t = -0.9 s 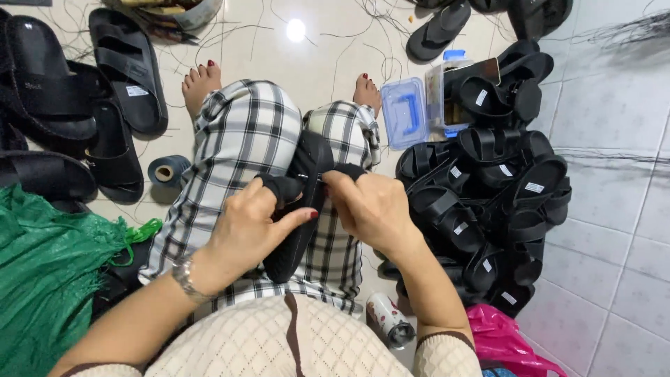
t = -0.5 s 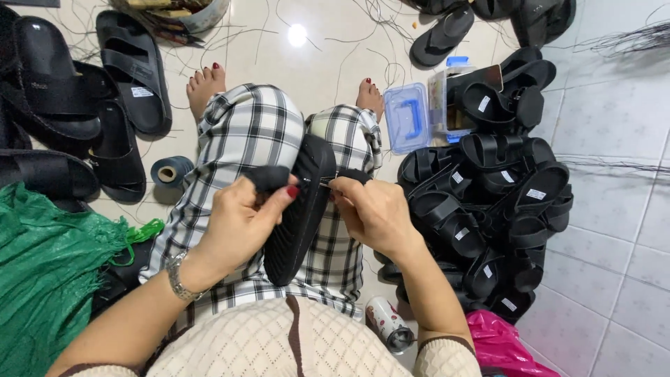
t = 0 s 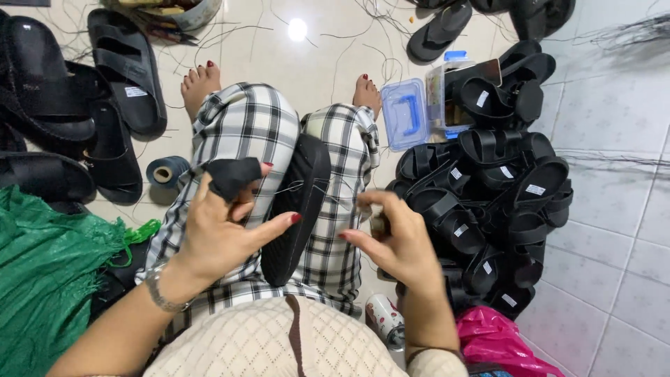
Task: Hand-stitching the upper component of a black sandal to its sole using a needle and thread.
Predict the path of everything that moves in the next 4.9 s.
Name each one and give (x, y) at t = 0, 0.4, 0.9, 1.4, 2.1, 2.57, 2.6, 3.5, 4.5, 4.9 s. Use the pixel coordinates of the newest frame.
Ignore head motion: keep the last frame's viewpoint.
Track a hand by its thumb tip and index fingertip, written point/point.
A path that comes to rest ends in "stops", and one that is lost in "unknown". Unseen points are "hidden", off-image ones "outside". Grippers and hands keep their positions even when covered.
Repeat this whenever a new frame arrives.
wooden-handled stitching awl: (379, 223) (377, 200) (341, 199) (371, 206) (349, 217) hidden hidden hidden hidden hidden
red thread snips: hidden hidden hidden hidden (370, 162) (370, 162) (370, 162) (372, 150) (338, 177) (314, 169)
strand of stitching thread: (294, 185) (297, 184) (300, 183) (290, 173) hidden hidden hidden hidden (325, 202) (325, 199)
left hand: (290, 219)/(270, 170) (290, 214)/(282, 173) (290, 203)/(289, 188) (272, 200)/(244, 211) (287, 239)/(251, 254) (196, 251)/(196, 242) (171, 251)/(182, 230) (219, 142)/(198, 114) (397, 267)/(363, 263) (378, 262)/(350, 271)
right hand: (344, 234)/(358, 202) (355, 213)/(349, 210) (350, 196)/(338, 173) (347, 192)/(364, 162) (333, 208)/(329, 213) (367, 197)/(365, 189) (378, 195)/(374, 183) (360, 162)/(371, 155) (339, 196)/(340, 175) (326, 185)/(328, 167)

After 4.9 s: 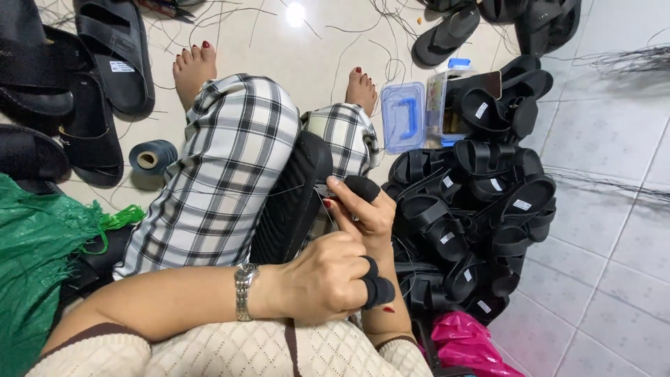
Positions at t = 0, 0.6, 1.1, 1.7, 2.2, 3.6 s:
red thread snips: (327, 191) (319, 195) (320, 213) (325, 199) (343, 228) (306, 214)
strand of stitching thread: (325, 209) (322, 210) (325, 223) (290, 189) (290, 189) (289, 182)
left hand: (376, 283)/(347, 289) (388, 312)/(373, 295) (394, 314)/(398, 307) (404, 278)/(410, 271) (290, 193)/(224, 173) (252, 188)/(214, 207)
right hand: (328, 197)/(333, 179) (328, 191)/(327, 177) (325, 193)/(329, 173) (328, 187)/(329, 172) (349, 212)/(357, 186) (334, 173)/(341, 187)

